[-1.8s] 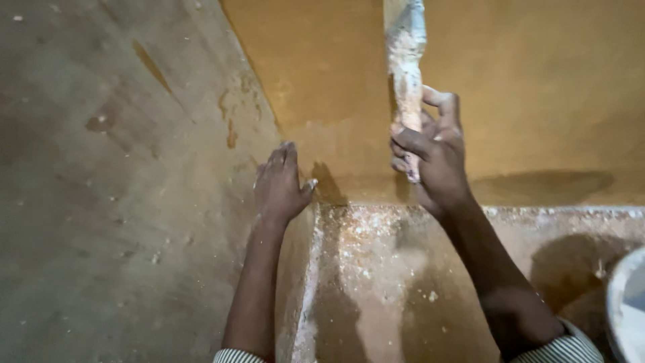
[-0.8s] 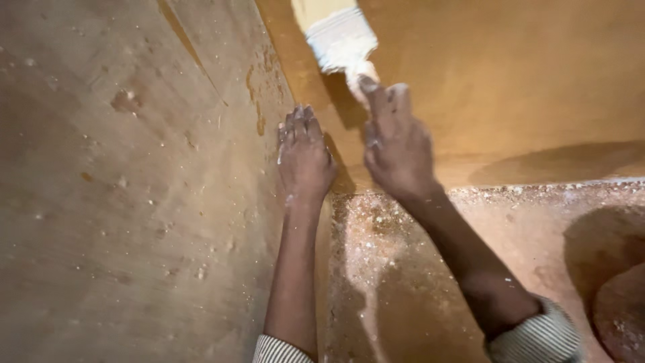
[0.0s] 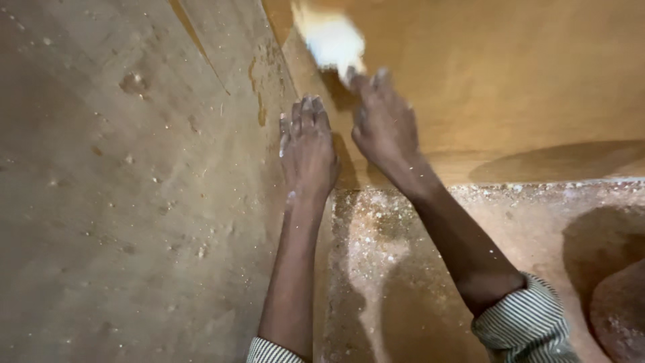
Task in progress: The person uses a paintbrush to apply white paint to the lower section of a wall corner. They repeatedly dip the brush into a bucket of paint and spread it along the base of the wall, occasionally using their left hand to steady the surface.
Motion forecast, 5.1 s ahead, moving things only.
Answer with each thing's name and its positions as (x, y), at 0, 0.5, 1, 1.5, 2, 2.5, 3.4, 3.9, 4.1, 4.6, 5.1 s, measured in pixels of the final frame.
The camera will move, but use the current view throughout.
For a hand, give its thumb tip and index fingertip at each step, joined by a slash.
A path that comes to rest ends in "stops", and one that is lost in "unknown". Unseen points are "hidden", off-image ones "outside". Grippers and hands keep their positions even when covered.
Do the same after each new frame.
paint-crusted paintbrush: (336, 44) (355, 157) outside (338, 141) outside (386, 172) (410, 195) (544, 36) (481, 148) (526, 39) (415, 202)
left hand: (319, 142)/(312, 98) (326, 138)/(316, 94) (322, 130)/(306, 77) (306, 128)/(291, 80) (335, 138)/(326, 94) (352, 136)/(348, 104) (379, 145)/(381, 118) (399, 150)/(404, 122) (419, 145)/(428, 114) (393, 166)/(401, 134) (376, 179)/(381, 150)
right hand: (368, 108)/(356, 78) (366, 186)/(359, 164) (362, 70)/(344, 25) (357, 171)/(344, 158) (424, 72)/(408, 41) (405, 196)/(400, 183) (423, 212)/(420, 199) (546, 112)/(551, 83) (499, 197)/(491, 168) (536, 124)/(538, 90) (427, 225)/(423, 214)

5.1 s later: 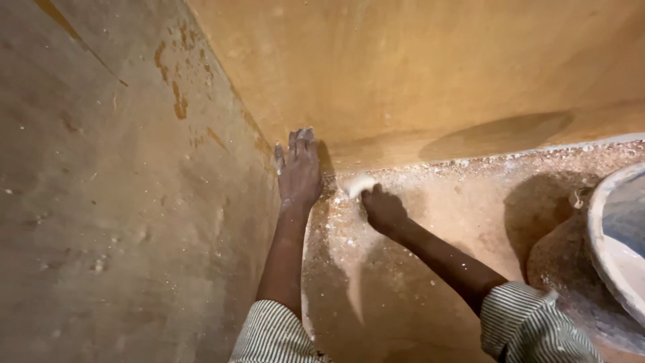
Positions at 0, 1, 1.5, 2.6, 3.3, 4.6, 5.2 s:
paint-crusted paintbrush: (359, 185) (309, 185) (267, 111) (332, 169) (412, 52) (395, 156) (454, 26)
left hand: (310, 168)/(310, 137) (287, 206)/(274, 175) (259, 167)/(245, 145) (281, 192)/(277, 170) (342, 172)/(340, 144) (349, 153)/(347, 126) (338, 177)/(341, 143)
right hand: (374, 206)/(368, 196) (319, 201)/(316, 190) (304, 157)/(289, 132) (354, 196)/(346, 178) (420, 107)/(433, 92) (411, 181)/(413, 171) (455, 50)/(469, 30)

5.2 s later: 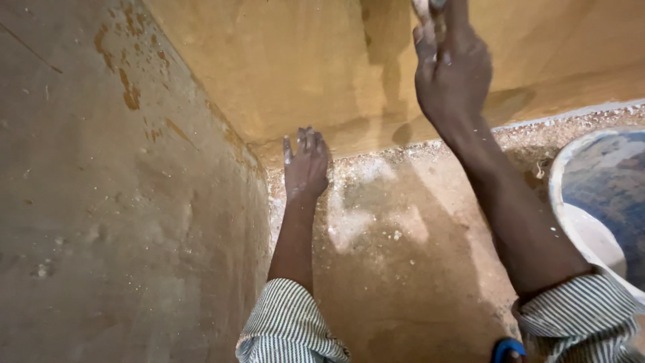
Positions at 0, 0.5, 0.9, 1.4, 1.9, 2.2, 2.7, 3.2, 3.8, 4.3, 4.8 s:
paint-crusted paintbrush: (423, 8) (374, 160) (348, 0) (333, 119) (397, 16) (387, 147) outside (446, 67) (441, 141) outside (450, 158)
left hand: (315, 171)/(316, 137) (311, 157)/(309, 123) (292, 161)/(285, 123) (295, 116)/(284, 75) (341, 114)/(338, 76) (364, 104)/(361, 65) (371, 112)/(360, 80) (418, 103)/(424, 65) (425, 121)/(430, 76) (387, 158)/(389, 126) (374, 173)/(373, 144)
right hand: (426, 33)/(438, 12) (388, 168)/(391, 159) (357, 20)/(362, 3) (355, 123)/(353, 117) (413, 65)/(421, 59) (400, 159)/(402, 151) (455, 35)/(463, 17) (462, 91)/(464, 79) (448, 163)/(452, 156) (530, 49)/(541, 35) (457, 187)/(466, 170)

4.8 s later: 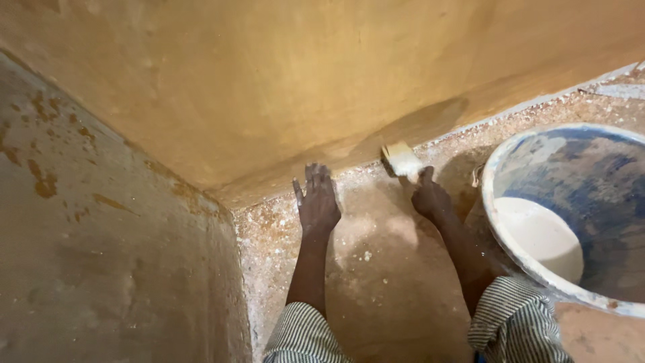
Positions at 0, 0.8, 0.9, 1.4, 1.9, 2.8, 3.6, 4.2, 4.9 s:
paint-crusted paintbrush: (406, 163) (354, 178) (322, 192) (372, 178) (414, 173) (422, 180) (282, 206) (426, 161) (303, 190)
left hand: (330, 194)/(323, 166) (279, 249)/(255, 219) (278, 248)/(254, 218) (291, 237)/(272, 206) (313, 224)/(284, 200) (272, 247)/(258, 218) (257, 245)/(235, 219) (272, 235)/(254, 204) (268, 242)/(239, 210)
right hand: (417, 190)/(423, 172) (346, 210)/(355, 200) (321, 224)/(328, 214) (383, 201)/(391, 196) (401, 191)/(412, 198) (403, 201)/(411, 214) (292, 233)/(298, 223) (403, 184)/(407, 189) (314, 224)/(318, 215)

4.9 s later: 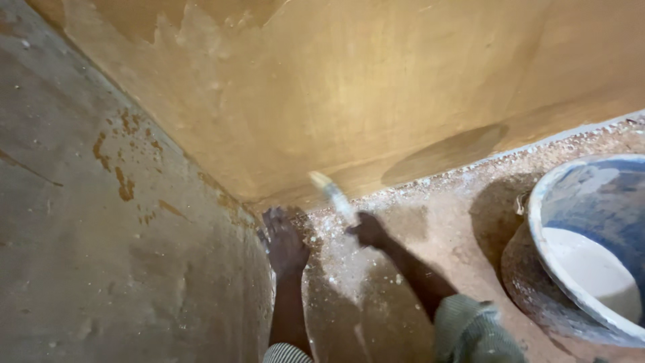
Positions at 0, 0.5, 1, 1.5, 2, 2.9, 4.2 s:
paint-crusted paintbrush: (336, 197) (463, 165) (291, 213) (489, 158) (285, 208) (401, 140) (325, 195)
left hand: (301, 244)/(276, 211) (313, 230)/(294, 196) (304, 232)/(271, 202) (310, 221)/(299, 185) (289, 223)/(260, 192) (284, 227)/(260, 189) (291, 228)/(272, 191)
right hand: (344, 231)/(348, 223) (444, 198)/(448, 203) (308, 241)/(309, 226) (455, 185)/(458, 186) (297, 244)/(298, 228) (386, 178)/(389, 184) (345, 230)/(345, 216)

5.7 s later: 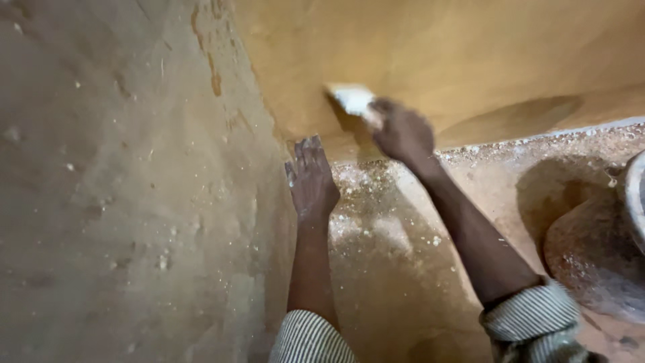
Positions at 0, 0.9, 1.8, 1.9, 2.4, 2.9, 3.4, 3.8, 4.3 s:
paint-crusted paintbrush: (356, 101) (377, 97) (427, 97) (456, 52) (437, 153) (534, 24) (473, 184) (543, 63) (492, 148)
left hand: (323, 179)/(313, 138) (322, 174)/(312, 133) (363, 157)/(360, 122) (369, 159)/(367, 121) (406, 152)/(415, 110) (426, 172)/(424, 137) (453, 154)/(452, 114) (438, 176)/(446, 142) (483, 146)/(472, 113)
right hand: (374, 128)/(377, 106) (391, 129)/(395, 108) (445, 126)/(439, 106) (473, 109)/(473, 84) (450, 186)/(445, 169) (536, 99)/(546, 76) (477, 203)/(476, 189) (545, 106)/(551, 87) (493, 177)/(495, 164)

